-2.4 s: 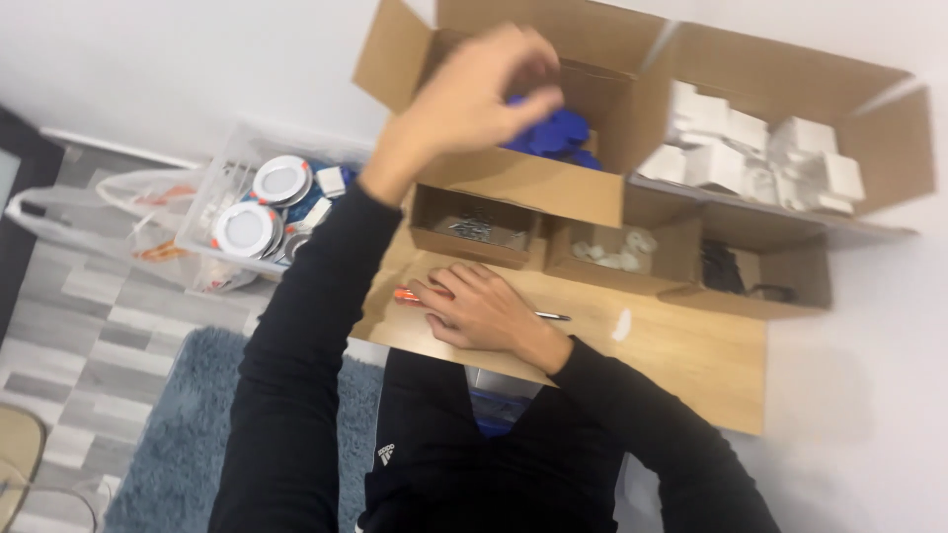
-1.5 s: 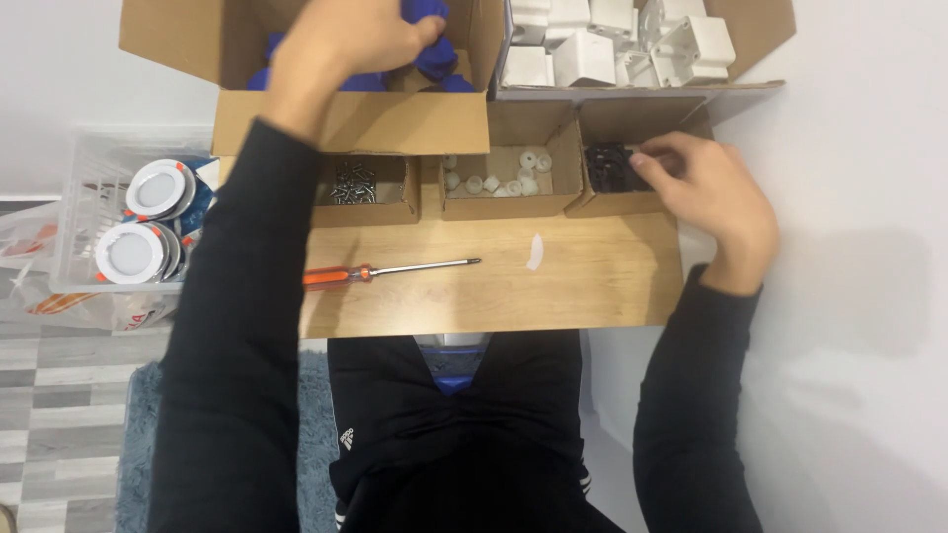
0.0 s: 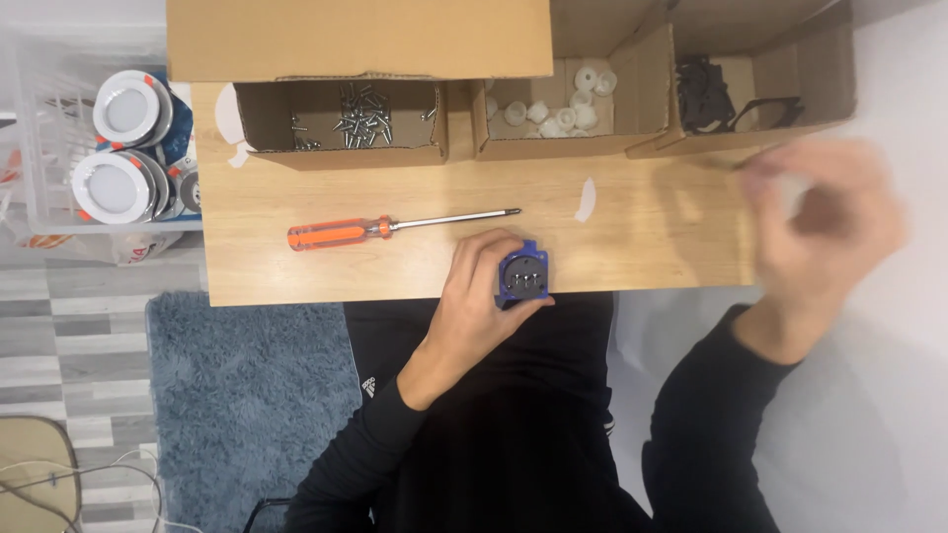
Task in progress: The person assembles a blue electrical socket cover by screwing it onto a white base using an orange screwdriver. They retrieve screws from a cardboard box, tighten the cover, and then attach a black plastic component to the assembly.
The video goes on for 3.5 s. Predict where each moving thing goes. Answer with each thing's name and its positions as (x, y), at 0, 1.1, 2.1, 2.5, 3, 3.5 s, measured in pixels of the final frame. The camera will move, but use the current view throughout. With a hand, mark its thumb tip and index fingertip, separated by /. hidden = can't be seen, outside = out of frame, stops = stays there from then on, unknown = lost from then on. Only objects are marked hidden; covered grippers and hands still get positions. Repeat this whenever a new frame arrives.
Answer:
black plastic gasket: (749, 161) (537, 282) (530, 267) (533, 265) (532, 267) (530, 272)
left hand: (554, 300)/(521, 245) (528, 280)/(533, 285) (519, 276)/(526, 279) (519, 276)/(528, 277) (515, 280)/(520, 279) (514, 294)/(517, 289)
right hand: (757, 157)/(763, 167) (551, 290)/(556, 288) (549, 279)/(550, 276) (546, 272)/(547, 267) (548, 277)/(544, 273) (542, 289)/(541, 285)

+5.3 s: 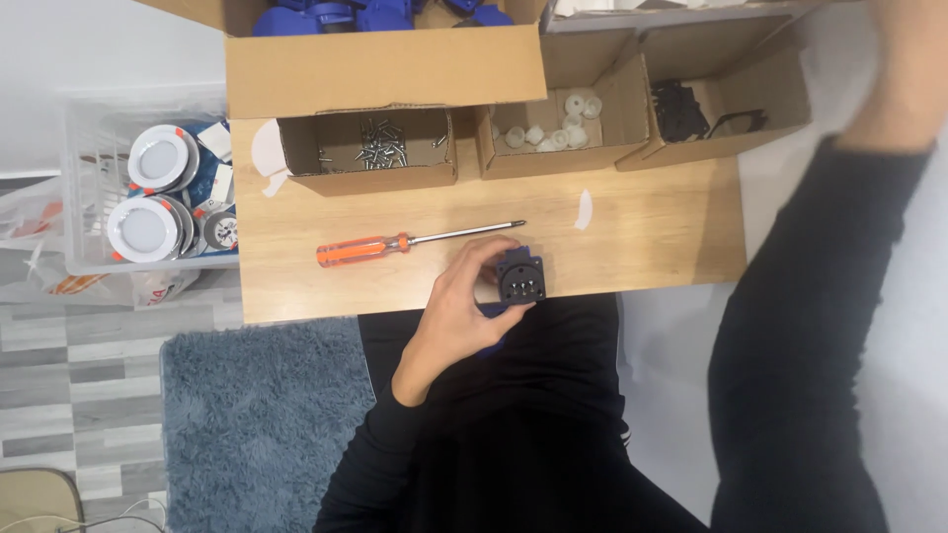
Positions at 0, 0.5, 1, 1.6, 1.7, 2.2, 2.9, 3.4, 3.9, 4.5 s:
blue socket cover: (520, 277) (494, 286) (446, 290) (466, 286) (477, 287) (527, 281) stops
black plastic gasket: (521, 281) (500, 287) (452, 289) (478, 285) hidden hidden hidden hidden hidden hidden
white socket base: hidden (586, 255) (543, 272) (525, 273) (517, 277) (532, 280) (532, 278) (530, 280) (520, 290) (517, 289)
left hand: (529, 304)/(514, 243) (514, 307)/(496, 252) (464, 312)/(441, 249) (485, 319)/(458, 250) (499, 319)/(468, 256) (536, 309)/(542, 269) (543, 313)/(536, 273) (545, 298)/(534, 283) (548, 312)/(533, 276) (538, 304)/(532, 278)

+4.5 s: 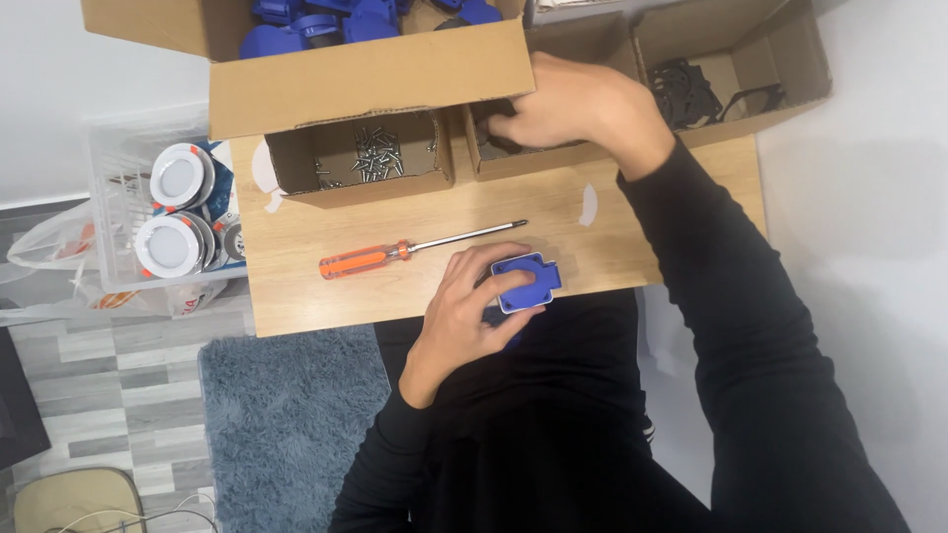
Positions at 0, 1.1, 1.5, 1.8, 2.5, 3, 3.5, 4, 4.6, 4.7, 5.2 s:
orange screwdriver: (412, 249) (412, 249) (412, 249) (412, 249) (412, 249) (412, 249) (412, 249) (422, 260) (516, 326) (531, 305) (453, 149)
blue socket cover: (524, 283) (526, 283) (515, 292) (519, 302) (549, 322) (533, 287) stops
white socket base: (520, 290) (515, 295) (505, 294) (509, 299) (540, 291) (526, 294) (520, 282) stops
small white grommet: hidden (588, 249) (557, 280) (559, 292) hidden hidden hidden hidden hidden hidden hidden
left hand: (542, 305)/(534, 279) (542, 306)/(524, 255) (540, 316)/(512, 259) (545, 325)/(518, 270) (559, 324)/(557, 303) (549, 306)/(529, 258) (470, 269)/(458, 235) (419, 270)/(427, 249) (498, 332)/(492, 312) (504, 337)/(514, 299) (602, 469)/(615, 442)
right hand: (496, 121)/(499, 107) (587, 264)/(591, 241) (558, 292)/(556, 272) (558, 296)/(557, 283) (586, 285)/(567, 283) (593, 266)/(590, 259) (598, 266)/(595, 266) (654, 277)/(631, 278) (577, 362)/(587, 339) (599, 341)/(607, 314) (504, 169)/(507, 142)

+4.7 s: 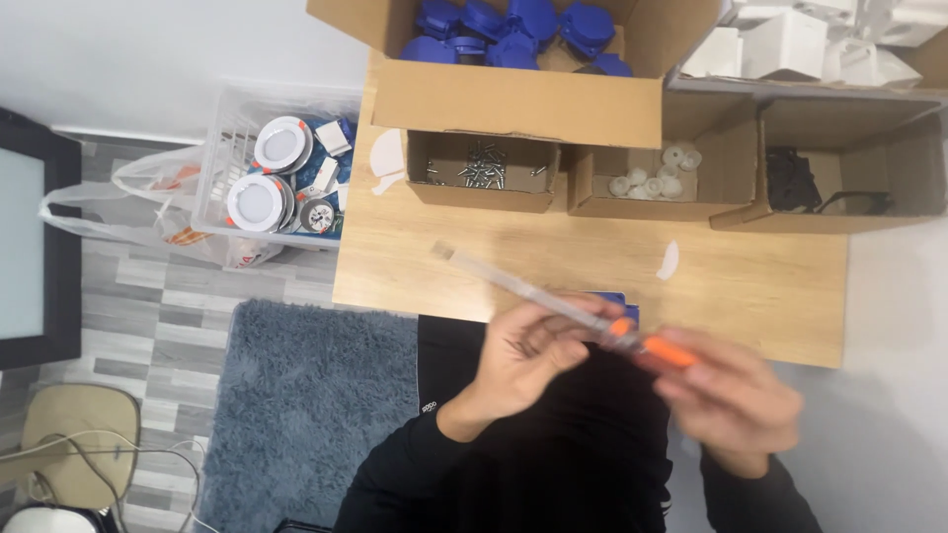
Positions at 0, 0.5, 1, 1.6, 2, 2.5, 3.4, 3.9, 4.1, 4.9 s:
orange screwdriver: (610, 332) (582, 173) (563, 158) (638, 184) (699, 227) (785, 286) (723, 294) (783, 317) (788, 324) (747, 320)
blue socket cover: (612, 306) (612, 306) (612, 306) (612, 306) (612, 306) (612, 306) (612, 306) (608, 316) (604, 317) (603, 324)
small metal screw: hidden hidden hidden (510, 145) (539, 176) (571, 250) (539, 275) (633, 330) (648, 331) (658, 331)
left hand: (586, 353)/(601, 320) (625, 518)/(638, 496) (611, 526)/(636, 527) outside/(635, 529) outside (541, 315)/(539, 317) (540, 280)/(546, 269) (620, 356)/(616, 310) (624, 361)/(635, 310) (593, 352)/(628, 308)
right hand: (661, 386)/(680, 360) (620, 202)/(638, 178) (590, 180)/(598, 156) (695, 207)/(733, 194) (783, 256)/(839, 243) (910, 308)/outside (825, 309)/(870, 269) (881, 327)/outside (873, 337)/outside (761, 347)/(896, 261)

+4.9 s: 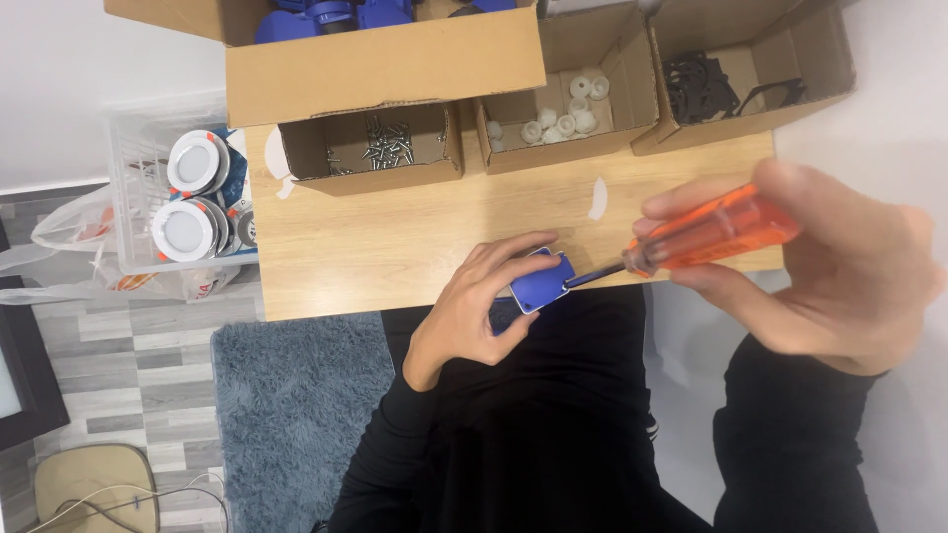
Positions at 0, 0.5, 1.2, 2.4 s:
right hand: (675, 278)/(767, 165) (610, 266)/(734, 202) (668, 310)/(713, 234) (594, 298)/(706, 233)

